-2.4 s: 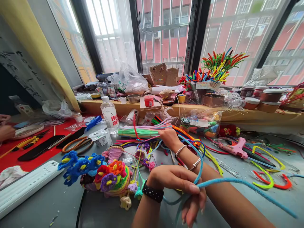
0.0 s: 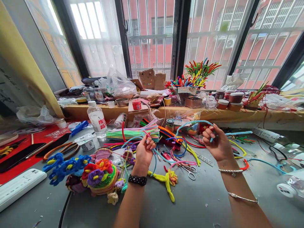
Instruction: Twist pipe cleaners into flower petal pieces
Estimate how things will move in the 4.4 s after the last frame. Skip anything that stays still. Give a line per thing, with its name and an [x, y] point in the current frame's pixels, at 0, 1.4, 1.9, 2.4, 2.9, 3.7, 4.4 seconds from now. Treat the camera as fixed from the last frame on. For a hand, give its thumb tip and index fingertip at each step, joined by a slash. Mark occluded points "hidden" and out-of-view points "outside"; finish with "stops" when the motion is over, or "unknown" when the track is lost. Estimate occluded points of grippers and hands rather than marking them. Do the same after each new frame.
bunch of light blue pipe cleaners: [146, 138] [151, 136] [149, 136] [149, 137] [153, 140] [153, 142] [151, 142]
light blue pipe cleaner: [197, 122] [192, 144] [218, 130] [207, 120] [172, 148] [168, 143] [170, 142]
left hand: [148, 136]/[147, 139] [148, 133]/[153, 132] [147, 133]/[151, 132] [150, 134]/[152, 132] [152, 136]/[154, 133] [152, 137]/[154, 134] [150, 136]/[152, 135]
right hand: [215, 124]/[213, 129] [185, 156]/[188, 163] [202, 139]/[204, 143] [206, 126]/[202, 129] [175, 144]/[169, 146] [171, 149]/[168, 154] [175, 148]/[180, 157]

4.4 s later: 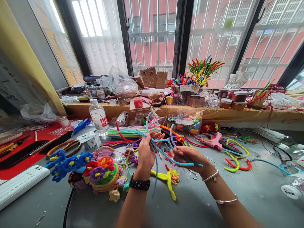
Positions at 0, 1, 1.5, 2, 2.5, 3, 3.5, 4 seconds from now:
bunch of light blue pipe cleaners: [153, 141] [161, 138] [160, 139] [156, 134] [156, 135] [154, 135] [150, 136] [161, 140]
light blue pipe cleaner: [172, 141] [175, 152] [176, 154] [189, 142] [195, 135] [205, 128] [221, 120] [193, 134]
left hand: [152, 134]/[154, 133] [171, 138]/[170, 144] [170, 137]/[171, 142] [161, 134]/[162, 137] [165, 136]/[166, 133] [160, 134]/[164, 136] [153, 131]/[158, 128] [174, 141]/[178, 136]
right hand: [177, 147]/[182, 156] [176, 146]/[176, 155] [174, 149]/[174, 160] [191, 143]/[191, 152] [197, 136]/[193, 143] [205, 129]/[198, 132] [221, 125]/[213, 127] [198, 137]/[192, 147]

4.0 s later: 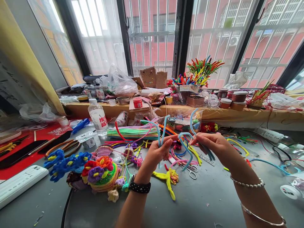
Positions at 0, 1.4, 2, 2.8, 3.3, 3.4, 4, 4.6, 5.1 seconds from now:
bunch of light blue pipe cleaners: [161, 139] [158, 138] [156, 137] [157, 136] [168, 145] [169, 145] [163, 145] [152, 137] [163, 136]
light blue pipe cleaner: [192, 134] [170, 145] [170, 145] [168, 141] [182, 136] [185, 136] [192, 132] [205, 127] [182, 136]
left hand: [173, 141]/[178, 136] [166, 136]/[171, 138] [164, 136]/[169, 141] [169, 137]/[174, 139] [186, 157]/[184, 168] [186, 157]/[184, 168] [173, 140]/[179, 138] [156, 133]/[157, 132] [169, 136]/[171, 138]
right hand: [197, 137]/[191, 146] [173, 148]/[172, 159] [174, 156]/[178, 163] [171, 154]/[171, 160] [180, 146]/[180, 148] [181, 144]/[184, 148] [195, 130]/[195, 136] [208, 125]/[208, 128] [183, 136]/[182, 137]

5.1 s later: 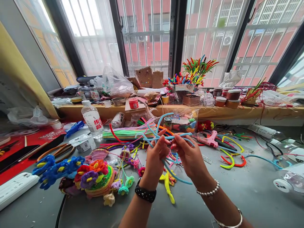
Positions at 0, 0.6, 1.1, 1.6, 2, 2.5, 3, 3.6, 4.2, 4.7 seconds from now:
bunch of light blue pipe cleaners: [158, 137] [151, 137] [149, 137] [148, 137] [148, 136] [147, 136] [149, 134] [152, 135] [154, 135] [162, 140]
light blue pipe cleaner: [177, 136] [184, 132] [182, 133] [185, 131] [184, 131] [177, 127] [170, 133] [174, 132] [177, 134] [185, 143]
small silver scissors: [186, 170] [186, 170] [186, 170] [186, 170] [186, 170] [186, 170] [189, 169] [197, 181] [193, 155] [199, 155]
left hand: [164, 137]/[166, 138] [156, 134]/[160, 134] [153, 133]/[157, 137] [152, 133]/[157, 135] [154, 134]/[158, 138] [152, 133]/[155, 135] [153, 132]/[156, 139] [152, 133]/[152, 135] [161, 135]/[162, 136] [170, 139]/[171, 141]
right hand: [178, 136]/[177, 137] [185, 132]/[184, 131] [187, 131]/[183, 133] [188, 130]/[185, 130] [189, 130]/[187, 129] [190, 129]/[188, 128] [193, 172]/[191, 170] [203, 186]/[202, 187] [197, 161]/[188, 169] [202, 158]/[190, 167]

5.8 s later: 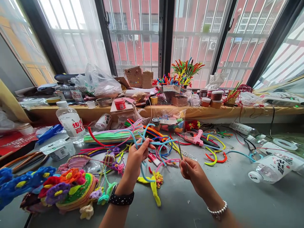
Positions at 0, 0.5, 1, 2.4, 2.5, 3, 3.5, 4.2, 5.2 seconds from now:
bunch of light blue pipe cleaners: [143, 141] [139, 139] [131, 138] [137, 139] [138, 139] [134, 138] [129, 138] [139, 142] [121, 135]
light blue pipe cleaner: [164, 143] [160, 138] [152, 135] [157, 139] [154, 141] [153, 141] [156, 139] [160, 146] [170, 148]
small silver scissors: [181, 157] [186, 168] [180, 178] stops
left hand: [150, 140]/[152, 142] [144, 138]/[146, 138] [134, 136]/[136, 140] [143, 138]/[145, 140] [144, 138]/[146, 141] [138, 136]/[138, 142] [135, 136]/[136, 141] [148, 141]/[149, 148] [124, 135]/[130, 142]
right hand: [180, 160]/[184, 171] [185, 173]/[189, 176] [166, 152]/[168, 154] [166, 135]/[165, 131] [156, 141]/[154, 138] [155, 142]/[154, 145] [163, 141]/[165, 146] [158, 148]/[156, 153] [172, 145]/[174, 149]

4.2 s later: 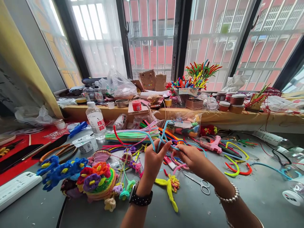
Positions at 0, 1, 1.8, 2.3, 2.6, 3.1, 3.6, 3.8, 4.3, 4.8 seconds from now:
bunch of light blue pipe cleaners: [159, 142] [143, 134] [176, 154] [200, 169] [207, 178] [205, 177] [211, 182] [209, 181] [216, 187] [240, 206]
light blue pipe cleaner: [179, 148] [186, 151] [177, 160] [166, 156] [161, 153] [162, 152] [166, 149] [168, 143] [158, 159] [160, 169]
left hand: [169, 143]/[169, 149] [147, 134]/[151, 141] unknown
right hand: [178, 150]/[175, 155] [189, 149]/[191, 153] [180, 159]/[179, 159] unknown

